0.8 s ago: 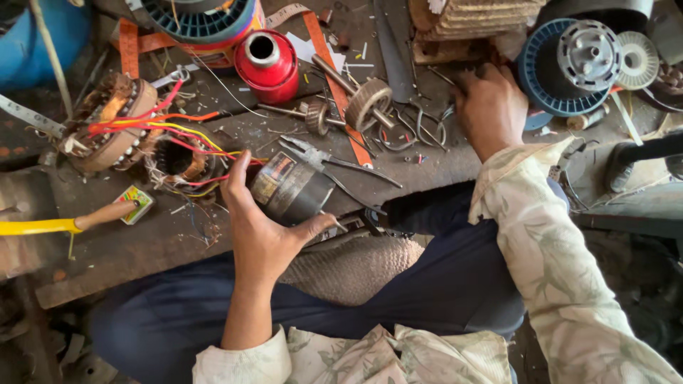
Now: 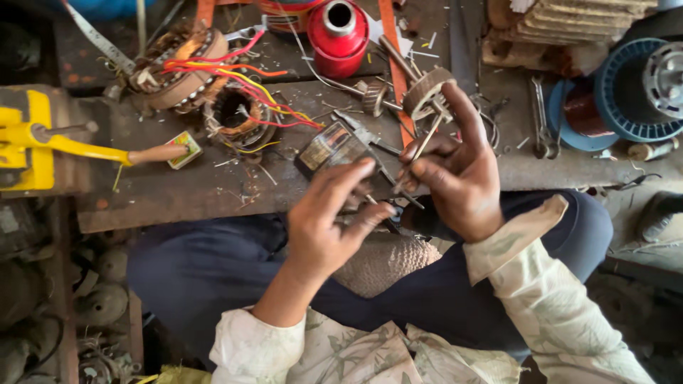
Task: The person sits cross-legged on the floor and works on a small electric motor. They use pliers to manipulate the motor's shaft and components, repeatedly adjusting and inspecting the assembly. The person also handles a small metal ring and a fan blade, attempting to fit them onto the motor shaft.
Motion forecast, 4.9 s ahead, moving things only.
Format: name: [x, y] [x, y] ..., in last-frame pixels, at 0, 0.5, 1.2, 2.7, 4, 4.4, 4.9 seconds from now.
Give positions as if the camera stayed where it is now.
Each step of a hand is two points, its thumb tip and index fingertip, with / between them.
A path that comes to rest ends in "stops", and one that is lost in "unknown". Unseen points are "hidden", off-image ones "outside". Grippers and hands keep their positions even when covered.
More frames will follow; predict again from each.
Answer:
small cylindrical electric motor with wires: [332, 156] [350, 178] [344, 168] [339, 163] [339, 163] [339, 163] [356, 161]
long thin metal bolt: [420, 148] [364, 160] [356, 147] hidden [396, 185] [389, 178] [389, 177]
left hand: [386, 210]/[366, 172] [337, 145]/[324, 127] [327, 126]/[327, 116] [389, 237]/[376, 217] [290, 174]/[282, 164] [290, 178]/[275, 169] [357, 147]/[351, 117]
right hand: [420, 167]/[440, 102] [383, 184]/[391, 173] [382, 185]/[386, 176] [390, 229]/[386, 211] [418, 188]/[413, 184] [398, 185]/[401, 177] [390, 177]/[393, 169]

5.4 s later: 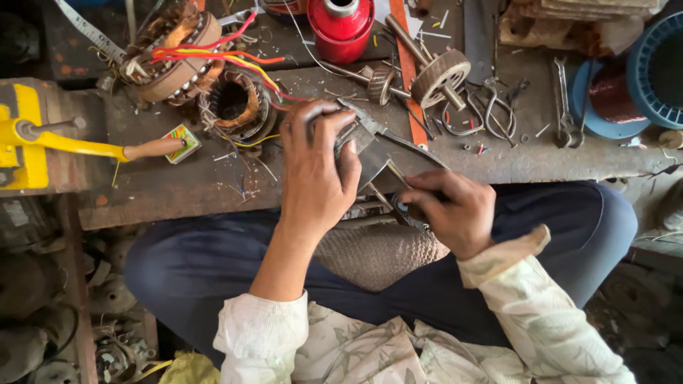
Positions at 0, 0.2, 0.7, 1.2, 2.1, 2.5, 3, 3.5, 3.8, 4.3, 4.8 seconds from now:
small cylindrical electric motor with wires: [363, 153] [357, 148] [352, 157] [342, 157] stops
metal combination pliers: [382, 132] [382, 132] [382, 132] [367, 130] [378, 132] stops
metal scissors with loop handles: [498, 113] [498, 113] [498, 113] [498, 113] [498, 113] [498, 113] [498, 113] [463, 104] [492, 91] [510, 100] [510, 100]
left hand: [348, 147]/[345, 115] [350, 149]/[329, 113] [351, 154]/[327, 116] [377, 188]/[326, 127] [366, 205]/[333, 118] [363, 204]/[326, 118] [368, 202]/[326, 114] [363, 191]/[328, 118] [368, 200]/[324, 115] [365, 206]/[317, 113] [376, 200]/[315, 116]
right hand: [404, 195]/[415, 183] [391, 183]/[408, 174] [377, 199]/[365, 115] [381, 189]/[374, 135] [560, 106]/[568, 93] [491, 141]/[504, 118] [552, 107]/[556, 98] [463, 102]/[490, 88] [498, 99]/[515, 79] [432, 140]/[443, 132] [395, 184]/[400, 177]

